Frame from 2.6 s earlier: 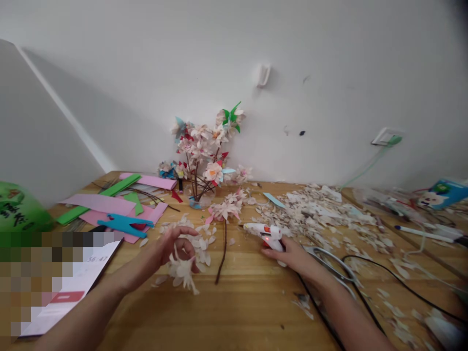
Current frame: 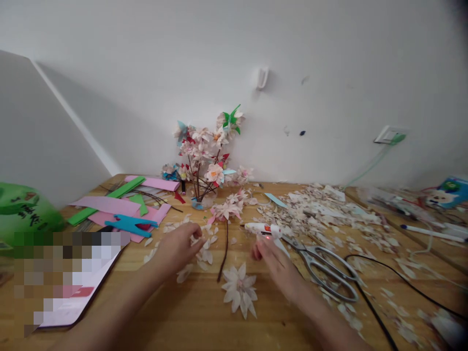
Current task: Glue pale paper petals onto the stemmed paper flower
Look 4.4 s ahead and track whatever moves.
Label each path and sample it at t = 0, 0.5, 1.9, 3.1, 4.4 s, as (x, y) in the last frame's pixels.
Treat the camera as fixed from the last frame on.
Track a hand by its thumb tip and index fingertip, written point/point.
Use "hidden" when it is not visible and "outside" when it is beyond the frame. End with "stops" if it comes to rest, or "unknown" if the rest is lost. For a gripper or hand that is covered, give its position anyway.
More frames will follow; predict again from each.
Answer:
white hot glue gun: (268, 232) (268, 232) (268, 232) (286, 242) (267, 266)
pale paper petal: hidden hidden (224, 277) (215, 258) (214, 259)
right hand: (258, 240)/(260, 261) (290, 259)/(291, 249) (230, 281)/(233, 252) (267, 247)/(263, 248) (254, 277)/(248, 272)

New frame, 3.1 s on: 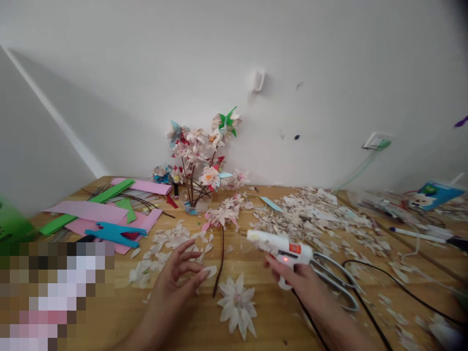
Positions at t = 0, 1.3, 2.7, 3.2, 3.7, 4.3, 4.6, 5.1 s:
pale paper flower with pink center: (238, 304) (238, 304) (238, 304) (238, 304) (238, 304) (252, 272) (251, 289) (249, 301)
white hot glue gun: (285, 251) (268, 280) (270, 279) (274, 251) (268, 243) stops
left hand: (204, 267)/(192, 240) (204, 269)/(192, 243) (204, 271)/(192, 246) (206, 274)/(199, 249) (205, 271)/(197, 247) (201, 264)/(193, 244) (203, 266)/(195, 246) (203, 268)/(196, 248)
right hand: (266, 257)/(261, 257) (254, 293)/(246, 286) (256, 294)/(250, 289) (265, 260)/(261, 252) (271, 280)/(256, 277) (252, 275)/(250, 274) (248, 294)/(251, 290) (248, 306)/(254, 300)

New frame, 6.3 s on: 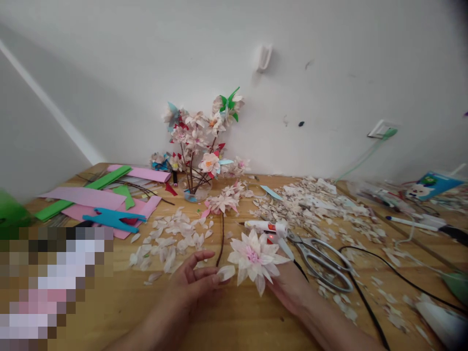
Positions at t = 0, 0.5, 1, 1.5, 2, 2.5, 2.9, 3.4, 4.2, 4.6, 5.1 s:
pale paper flower with pink center: (254, 258) (248, 250) (248, 258) (237, 303) (238, 318) (239, 322) (236, 321) (239, 313) (236, 311) (238, 324) (242, 311)
pale paper petal: (227, 272) (230, 272) (226, 271) (213, 263) (236, 285) (236, 286) (237, 287) hidden hidden hidden hidden
left hand: (223, 274)/(214, 254) (224, 272)/(215, 260) (221, 268)/(212, 255) (200, 267)/(208, 248) (212, 297)/(233, 288) (202, 301)/(247, 297) (192, 327)/(239, 297) (190, 331)/(238, 286) (190, 327)/(228, 262) (196, 330)/(224, 259) (198, 295)/(209, 252)
right hand: (250, 260)/(251, 260) (249, 259)/(247, 253) (247, 262)/(248, 257) (255, 291)/(244, 295) (251, 309)/(245, 310) (250, 311)/(244, 313) (249, 311)/(242, 313) (257, 300)/(246, 303) (251, 302)/(242, 303) (249, 296)/(236, 310) (239, 303)/(255, 309)

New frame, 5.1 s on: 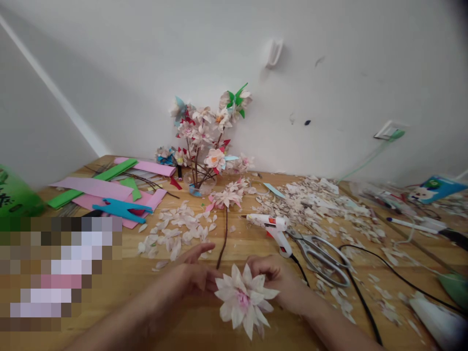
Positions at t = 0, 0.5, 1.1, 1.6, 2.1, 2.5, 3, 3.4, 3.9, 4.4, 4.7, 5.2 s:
pale paper flower with pink center: (245, 297) (246, 300) (244, 297) (242, 292) (239, 283) (227, 247) (236, 249) (238, 263) (225, 265) stops
white hot glue gun: (271, 225) (271, 225) (271, 225) (271, 225) (271, 225) (271, 225) (271, 225) (272, 225) (291, 216) (285, 217) (284, 220) (267, 233)
left hand: (204, 281)/(213, 244) (205, 287)/(214, 252) (202, 287)/(219, 258) (200, 291)/(220, 254) (221, 273)/(219, 243) (209, 240)/(198, 217) (219, 263)/(215, 244) (221, 294)/(243, 267) (174, 264)/(192, 234) (192, 224)/(192, 212) (189, 225)/(191, 212) (198, 219)/(187, 210)
right hand: (243, 289)/(258, 296) (242, 291)/(254, 299) (239, 287)/(252, 298) (243, 280)/(253, 291) (241, 270)/(239, 282) (253, 261)/(246, 248) (309, 240)/(314, 230) (273, 245)/(272, 228) (285, 232)/(278, 226) (272, 228)/(269, 223) (269, 233)/(265, 229) (257, 249)/(251, 240)

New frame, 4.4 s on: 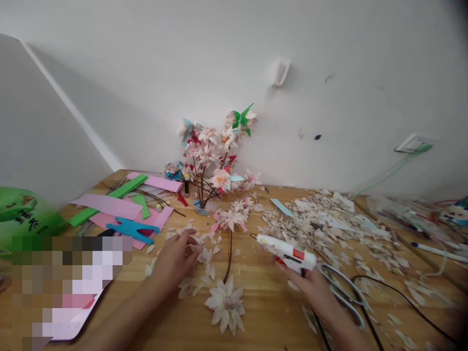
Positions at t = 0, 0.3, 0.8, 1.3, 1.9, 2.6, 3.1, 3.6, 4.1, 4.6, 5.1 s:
white hot glue gun: (290, 254) (288, 260) (270, 274) (267, 269) (296, 249) (295, 248) (291, 250) (290, 252) (273, 275) (266, 284) (265, 284)
left hand: (197, 248)/(197, 235) (194, 249)/(196, 235) (202, 248)/(193, 233) (204, 250)/(193, 232) (176, 243)/(177, 224) (178, 248)/(185, 235) (204, 255)/(221, 228) (203, 251)/(218, 232) (212, 252)/(202, 225) (217, 255)/(203, 234) (218, 255)/(203, 234)
right hand: (277, 260)/(274, 252) (274, 267)/(271, 259) (261, 284)/(256, 270) (255, 278)/(252, 270) (281, 254)/(281, 248) (279, 252)/(279, 251) (275, 256)/(275, 254) (275, 257)/(273, 253) (261, 283)/(260, 280) (253, 293)/(263, 301) (255, 294)/(256, 298)

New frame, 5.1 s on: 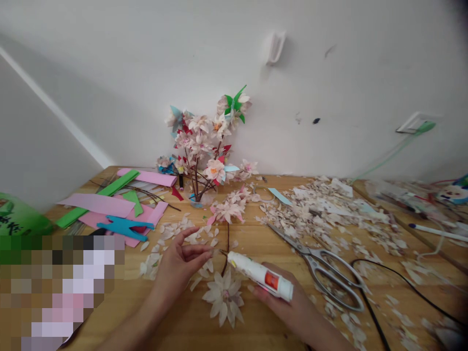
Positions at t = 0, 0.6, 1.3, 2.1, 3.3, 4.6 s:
pale paper flower with pink center: (224, 297) (224, 297) (224, 297) (224, 297) (236, 309) (242, 301)
white hot glue gun: (263, 277) (262, 278) (263, 278) (275, 240) stops
pale paper petal: (215, 252) (215, 251) (215, 252) (205, 247) (219, 286) (223, 270)
left hand: (213, 250)/(198, 228) (214, 251)/(199, 229) (213, 251)/(199, 230) (207, 249)/(194, 232) (212, 285)/(211, 261) (210, 276)/(220, 268)
right hand: (252, 286)/(254, 290) (251, 286)/(261, 294) (252, 285)/(262, 293) (275, 248)/(283, 229) (246, 306)/(242, 316) (256, 292)/(246, 300)

